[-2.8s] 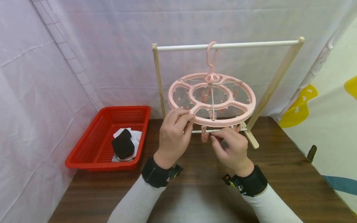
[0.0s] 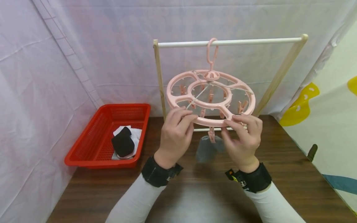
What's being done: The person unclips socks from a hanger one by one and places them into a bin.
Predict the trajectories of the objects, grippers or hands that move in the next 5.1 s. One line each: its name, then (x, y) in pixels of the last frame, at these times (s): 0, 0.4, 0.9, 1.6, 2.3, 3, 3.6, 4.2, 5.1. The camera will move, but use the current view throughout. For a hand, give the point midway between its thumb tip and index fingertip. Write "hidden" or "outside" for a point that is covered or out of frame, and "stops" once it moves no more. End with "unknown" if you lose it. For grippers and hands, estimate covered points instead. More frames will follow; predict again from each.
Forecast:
gray sock: (208, 148) (208, 148) (208, 148) (208, 148) (208, 148) (196, 147) (198, 151) (197, 152) (197, 155)
left hand: (192, 118) (184, 115) (176, 110) (174, 114) (177, 128) (195, 142) (197, 147) (197, 148) (198, 151)
right hand: (225, 122) (230, 120) (234, 117) (234, 115) (233, 116) (233, 117) (230, 122) (206, 141) (197, 135)

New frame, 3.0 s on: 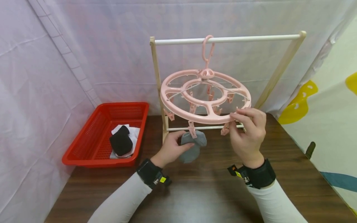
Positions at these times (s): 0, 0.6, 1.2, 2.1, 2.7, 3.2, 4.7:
gray sock: (192, 146) (194, 149) (193, 150) (194, 153) (195, 154) (194, 154) (176, 143)
left hand: (192, 141) (194, 146) (194, 146) (196, 150) (197, 151) (197, 150) (176, 141)
right hand: (230, 115) (227, 120) (204, 139) (195, 134) (195, 134) (196, 133) (201, 128)

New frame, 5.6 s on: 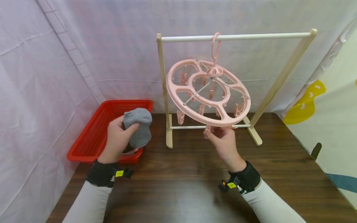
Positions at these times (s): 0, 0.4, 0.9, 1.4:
gray sock: (139, 127) (129, 124) (131, 135) (131, 139)
left hand: (138, 120) (129, 117) (128, 123) (126, 121)

